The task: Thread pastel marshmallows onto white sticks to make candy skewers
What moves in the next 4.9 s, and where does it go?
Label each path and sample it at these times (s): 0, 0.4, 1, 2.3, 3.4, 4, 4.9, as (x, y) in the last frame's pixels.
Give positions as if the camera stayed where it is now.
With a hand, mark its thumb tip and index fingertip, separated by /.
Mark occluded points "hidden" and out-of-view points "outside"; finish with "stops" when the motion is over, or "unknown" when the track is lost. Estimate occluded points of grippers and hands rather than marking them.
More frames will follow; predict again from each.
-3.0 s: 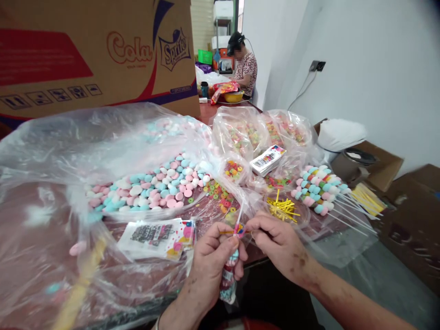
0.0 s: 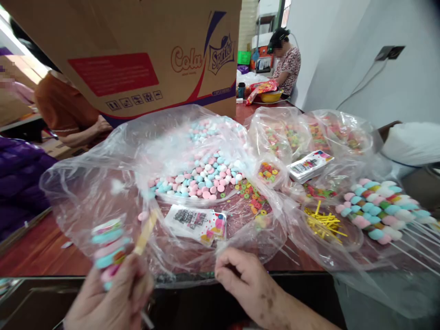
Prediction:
wrapped marshmallow skewer: (111, 254) (91, 313) hidden hidden hidden hidden hidden
clear printed candy bag: (195, 221) (195, 221) (204, 225) (218, 221) (254, 240) (257, 235) (246, 238)
right hand: (220, 273)/(220, 282) (235, 260)/(237, 272) (237, 263)/(239, 276) (239, 234)/(239, 221) (265, 223)/(278, 242) (400, 236)/(401, 246) (365, 236)/(351, 228)

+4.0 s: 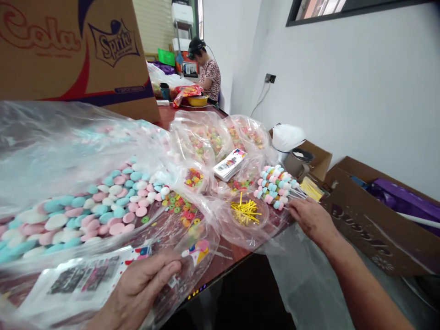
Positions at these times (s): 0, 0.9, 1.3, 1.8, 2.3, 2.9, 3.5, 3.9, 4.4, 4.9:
clear printed candy bag: (180, 266) (162, 281) (160, 280) (161, 302) outside outside outside outside outside outside
pastel marshmallow skewer: hidden (223, 232) (222, 235) (215, 255) (203, 292) (203, 306) (187, 316) (185, 309) (178, 328) outside
left hand: (179, 266)/(185, 271) (166, 275)/(172, 288) (165, 270)/(163, 294) (177, 277)/(168, 302) (205, 323)/(193, 329) (214, 315)/(207, 305) (213, 320)/(206, 304) (210, 311)/(200, 297) (210, 302)/(208, 291) (184, 265)/(198, 288)
right hand: (288, 206)/(290, 212) (263, 222)/(253, 220) (263, 226)/(253, 225) (248, 235)/(240, 236) (232, 244)/(235, 251) (224, 258)/(231, 263) (213, 268)/(220, 273) (210, 258)/(218, 263) (193, 291)/(205, 288) (193, 256)/(193, 258)

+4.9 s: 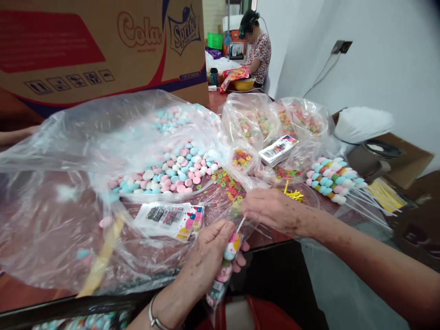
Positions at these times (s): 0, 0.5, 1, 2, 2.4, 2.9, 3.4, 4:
clear printed candy bag: (224, 270) (222, 259) (222, 246) (214, 267) (217, 272) (235, 234) (222, 252) (231, 251)
pastel marshmallow skewer: (225, 264) (222, 259) (222, 246) (214, 267) (217, 272) (235, 234) (222, 252) (231, 251)
left hand: (236, 222)/(244, 243) (226, 212)/(229, 230) unknown
right hand: (245, 216)/(242, 219) (234, 225)/(225, 199) (228, 222)/(230, 225) (243, 225)/(239, 229) (248, 252)/(236, 241) (281, 199)/(272, 201) (288, 186)/(281, 184) (249, 215)/(242, 223)

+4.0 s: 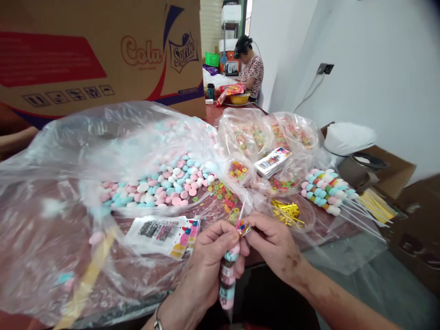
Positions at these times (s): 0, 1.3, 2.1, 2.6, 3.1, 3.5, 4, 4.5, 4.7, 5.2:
clear printed candy bag: (229, 270) hidden (207, 221) (69, 272) hidden hidden hidden hidden hidden hidden
pastel marshmallow skewer: (229, 270) hidden (207, 221) (69, 272) hidden hidden hidden hidden hidden hidden
gold twist tie: (243, 230) hidden hidden (76, 291) hidden hidden hidden hidden hidden hidden
clear printed candy bag: (162, 232) (162, 232) (162, 232) (162, 232) (162, 232) (175, 236) (202, 232) (222, 237) stops
left hand: (240, 233)/(238, 247) (230, 257)/(236, 258) (206, 246)/(218, 276) (115, 283)/(109, 267) unknown
right hand: (246, 230)/(240, 238) (242, 252)/(235, 252) (219, 233)/(216, 241) (191, 293)/(193, 310) (208, 291)/(213, 307) (209, 292)/(214, 311) (211, 238)/(211, 227) (236, 227)/(232, 233) (237, 223)/(238, 232) (239, 218)/(252, 232)

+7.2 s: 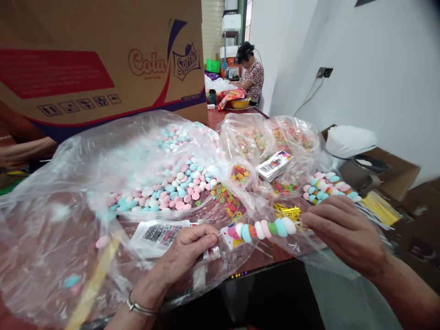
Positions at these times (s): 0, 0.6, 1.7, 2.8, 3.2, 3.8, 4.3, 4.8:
clear printed candy bag: (215, 247) (217, 261) (222, 298) (219, 295) (221, 290) (220, 301) (220, 283) (222, 263)
pastel marshmallow skewer: (265, 229) (256, 237) (238, 270) (233, 266) (233, 269) (223, 296) (220, 280) (222, 263)
left hand: (218, 237)/(218, 248) (224, 247)/(219, 262) (258, 272)/(250, 267) (257, 281)/(247, 262) (259, 279)/(252, 249) (265, 284)/(255, 252) (240, 238)/(238, 254) (228, 224)/(230, 234)
right hand: (312, 226)/(297, 224) (292, 220)/(285, 223) (261, 240)/(265, 245) (256, 241)/(261, 246) (251, 242)/(255, 245) (246, 258)/(251, 263) (243, 229)/(233, 202) (228, 242)/(233, 208)

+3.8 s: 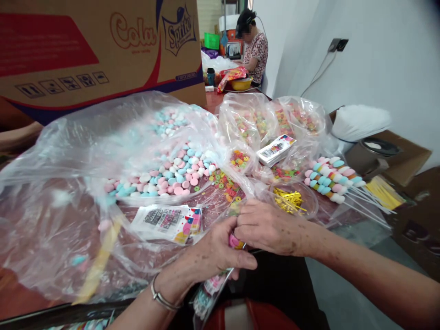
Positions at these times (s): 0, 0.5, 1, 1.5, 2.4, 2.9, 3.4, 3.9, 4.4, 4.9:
clear printed candy bag: (216, 280) (215, 264) (218, 246) (216, 249) (208, 273) (243, 245) (230, 240) (222, 248) stops
pastel marshmallow skewer: (219, 275) (216, 261) (218, 246) (216, 249) (208, 273) (243, 245) (230, 240) (222, 248) stops
gold twist tie: hidden hidden hidden hidden hidden hidden hidden (287, 169) (231, 214) (227, 213)
left hand: (260, 265)/(252, 235) (236, 222)/(234, 237) (224, 208)/(227, 218) (224, 221)/(220, 229) (233, 235)/(229, 257) (239, 243)/(242, 248) (239, 227)/(233, 241) (235, 222)/(231, 233) (232, 216)/(226, 219) (227, 214)/(224, 222)
right hand: (242, 241)/(247, 245) (239, 214)/(230, 186) (224, 226)/(230, 193) (226, 226)/(225, 220) (240, 243)/(224, 230) (246, 237)/(251, 240) (284, 189)/(276, 190) (291, 175)/(287, 180) (237, 218)/(239, 232) (234, 224)/(233, 228)

